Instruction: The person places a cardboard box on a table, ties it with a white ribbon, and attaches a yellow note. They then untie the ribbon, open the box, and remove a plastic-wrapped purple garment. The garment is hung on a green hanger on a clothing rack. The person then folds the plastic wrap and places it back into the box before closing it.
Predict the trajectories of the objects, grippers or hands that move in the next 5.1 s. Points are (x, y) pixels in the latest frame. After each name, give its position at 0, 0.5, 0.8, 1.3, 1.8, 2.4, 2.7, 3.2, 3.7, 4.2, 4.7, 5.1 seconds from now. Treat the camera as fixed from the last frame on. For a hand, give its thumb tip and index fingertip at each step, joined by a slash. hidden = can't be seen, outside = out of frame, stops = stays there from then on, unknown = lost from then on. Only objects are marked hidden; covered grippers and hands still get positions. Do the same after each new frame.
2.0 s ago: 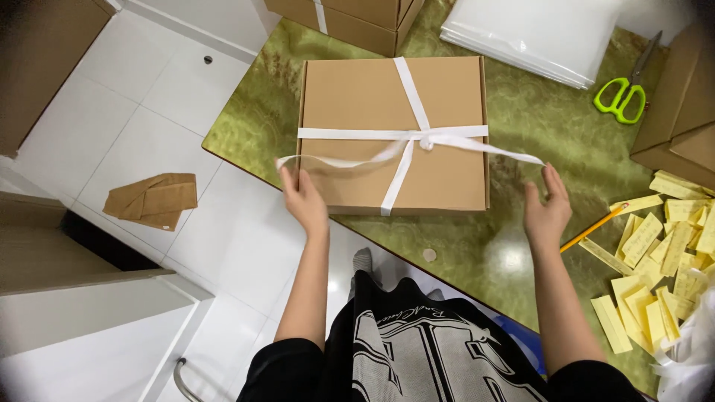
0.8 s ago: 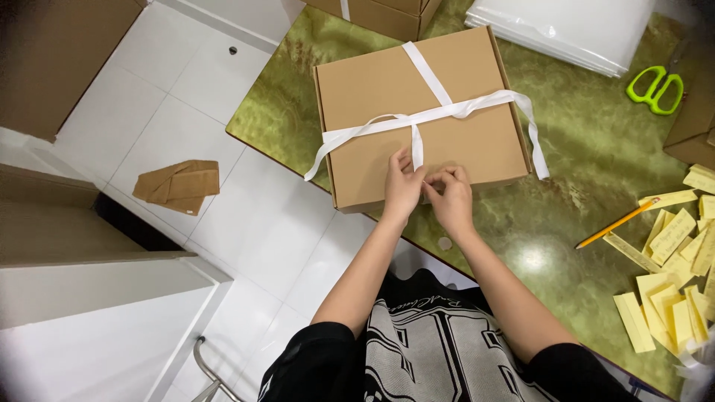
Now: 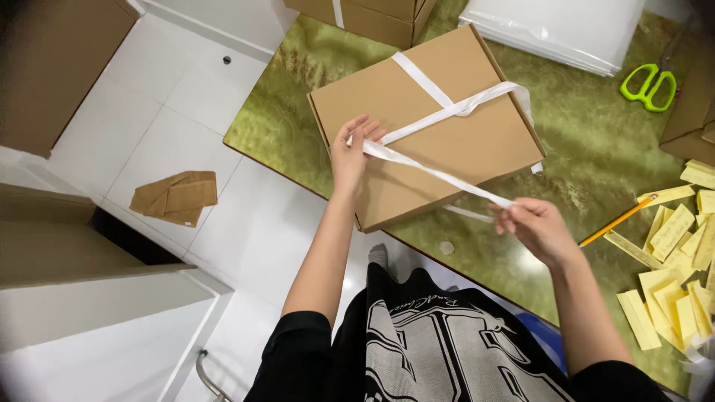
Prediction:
brown cardboard box: (426, 126) (417, 128) (409, 130) (414, 128) (414, 118) (416, 116) (417, 119) (415, 124) (413, 110) (428, 150) (472, 192) (530, 138)
white ribbon: (430, 140) (457, 98) (455, 96) (444, 99) (446, 81) (386, 105) (386, 121) (402, 106) (402, 106) (424, 117) (364, 114) (357, 129)
left hand: (358, 126)/(363, 115) (396, 109)/(400, 103) (413, 99)/(412, 100) (419, 72)/(425, 81) (431, 69)/(442, 75) (223, 67)/(231, 61) (195, 109)/(203, 106) (365, 149)/(321, 133) (372, 154)/(318, 127) (431, 129)/(422, 127) (364, 64)/(359, 59) (311, 94)/(298, 91)
right hand: (509, 209)/(502, 213) (588, 162)/(595, 153) (469, 130)/(485, 108) (427, 133)/(439, 113) (425, 125)/(441, 104) (426, 123)/(445, 101) (439, 126)/(457, 98) (480, 159)/(522, 175) (459, 153)/(455, 165) (501, 171)/(497, 180) (571, 206)/(559, 210) (594, 201)/(581, 182)

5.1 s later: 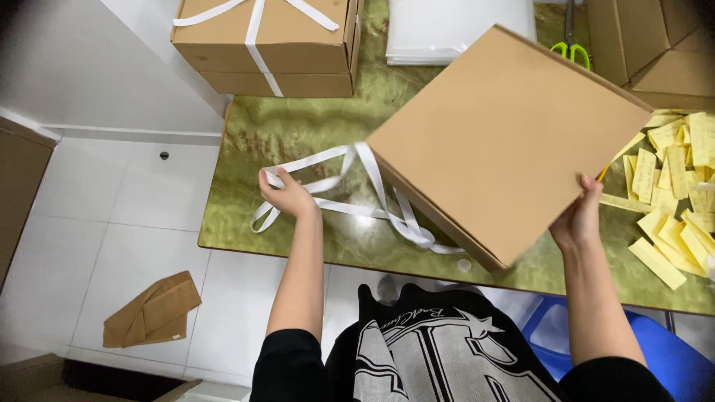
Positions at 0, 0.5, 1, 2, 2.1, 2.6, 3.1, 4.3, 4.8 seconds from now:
brown cardboard box: (508, 145) (487, 117) (474, 126) (506, 284) stops
white ribbon: (341, 190) (348, 192) (376, 227) outside outside outside outside outside outside
left hand: (277, 170)/(262, 170) (333, 174)/(328, 163) (409, 239)/(402, 238) (382, 372)/(380, 361) (375, 372)/(377, 363) (391, 394)/(403, 370) outside outside outside
right hand: (583, 179)/(560, 164) (531, 150)/(522, 158) (513, 156)/(511, 174) (467, 337)/(467, 329) (470, 332)/(465, 319) (439, 334)/(417, 339) outside/(347, 383) outside outside

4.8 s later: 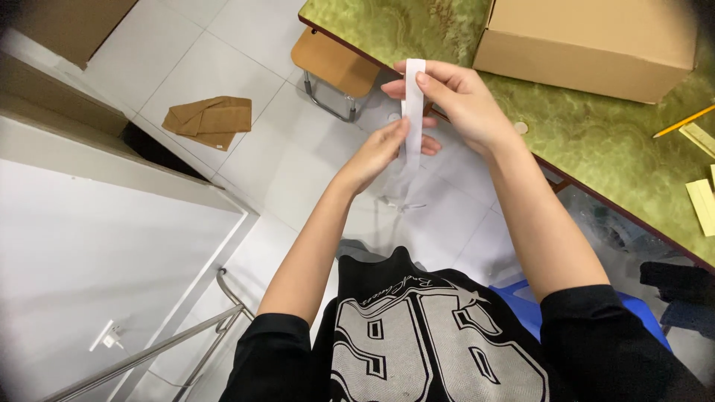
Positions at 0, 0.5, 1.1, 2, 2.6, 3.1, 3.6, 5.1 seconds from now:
white ribbon: (413, 117) (389, 159) (392, 174) (413, 124) (377, 137) (421, 132) (428, 131) (637, 184)
left hand: (408, 116)/(436, 124) (386, 105)/(407, 108) (313, 133)/(328, 125) (421, 80)/(462, 85) (284, 80)/(306, 60) (363, 121)/(412, 122) (425, 156)/(457, 172) outside
right hand: (414, 75)/(393, 69) (419, 143)/(380, 177) (435, 201)/(433, 216) (478, 131)/(417, 139) (436, 186)/(442, 212) (413, 92)/(385, 66) (433, 91)/(430, 55) outside

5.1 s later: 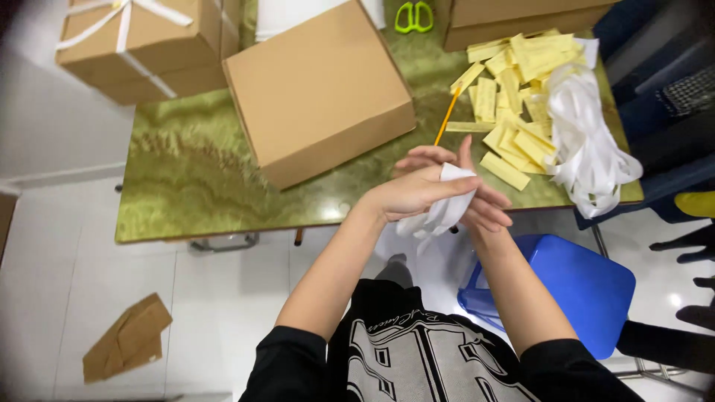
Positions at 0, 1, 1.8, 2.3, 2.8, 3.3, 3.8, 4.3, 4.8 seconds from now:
brown cardboard box: (320, 92) (320, 92) (320, 92) (308, 136) (271, 188) (263, 168) (236, 133) (232, 126) (239, 136)
white ribbon: (441, 203) (539, 162) (572, 152) (572, 152) (572, 152) hidden hidden hidden hidden
left hand: (489, 188)/(500, 195) (563, 100)/(543, 101) (376, 172)/(381, 173) (318, 231)/(319, 235) (269, 265)/(278, 264) (221, 213)/(231, 216) (115, 89)/(139, 102) (72, 17)/(74, 18) (229, 159)/(195, 145)
right hand: (460, 148)/(419, 139) (577, 162)/(593, 156) (415, 98)/(412, 91) (390, 131)/(385, 118) (351, 168)/(361, 154) (360, 161)/(363, 157) (326, 127)/(325, 117) (328, 126)/(324, 116) (318, 122)/(305, 99)

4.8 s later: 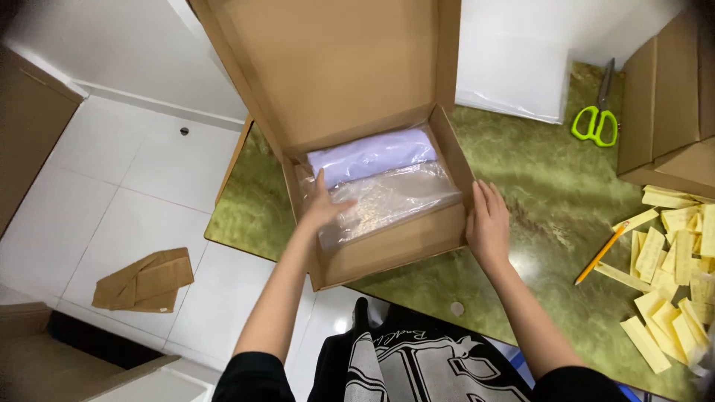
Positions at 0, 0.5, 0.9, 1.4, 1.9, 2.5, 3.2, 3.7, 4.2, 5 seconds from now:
brown cardboard box: (369, 173) (384, 175) stops
clear plastic zip bag: (380, 192) (375, 191) (371, 174) (373, 183) (401, 262) (406, 266) (395, 267) (393, 273) (392, 284) (404, 290)
left hand: (359, 202)/(325, 168) (332, 239)/(323, 198) (307, 193)/(258, 158) (301, 173)/(273, 139) (322, 300)/(313, 279) (350, 338)/(351, 344) (323, 333)/(325, 351) (315, 330)/(313, 351) (396, 354)/(385, 336) (382, 345)/(380, 342)
right hand: (475, 208)/(474, 181) (451, 205)/(442, 174) (448, 154)/(456, 152) (462, 154)/(482, 142) (520, 262)/(515, 249) (363, 355)/(357, 358) (439, 321)/(434, 333) (503, 314)/(496, 329) (508, 321)/(500, 336) (503, 327)/(492, 340)

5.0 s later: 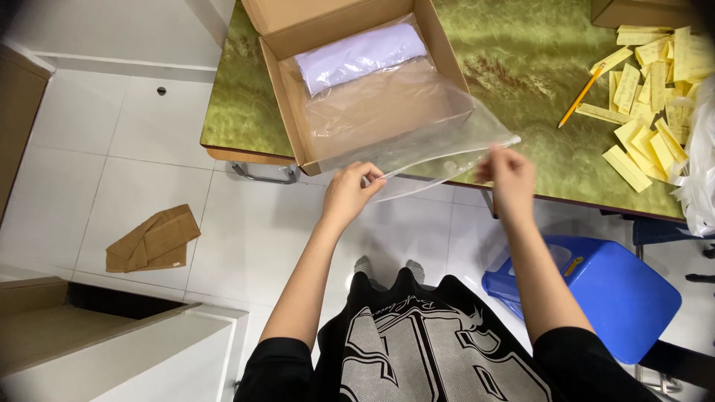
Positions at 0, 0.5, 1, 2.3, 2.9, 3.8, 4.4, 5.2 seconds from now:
clear plastic zip bag: (397, 121) (381, 116) (349, 105) (393, 80) (372, 62) (326, 71) (328, 90) (314, 109)
light purple garment: (361, 58) (361, 58) (361, 58) (360, 43) (347, 45) (402, 103) (500, 102) (454, 198)
left hand: (383, 184)/(381, 182) (372, 143)/(369, 145) (337, 97)/(336, 102) (275, 55)/(270, 68) (224, 67)/(229, 67) (177, 110)/(183, 104) (205, 152)/(206, 149) (462, 181)/(478, 152)
right hand: (492, 146)/(483, 163) (380, 170)/(384, 147) (358, 86)/(364, 74) (353, 38)/(351, 46) (339, 45)/(343, 47) (395, 100)/(389, 98) (513, 105)/(532, 90) (487, 199)/(486, 170)

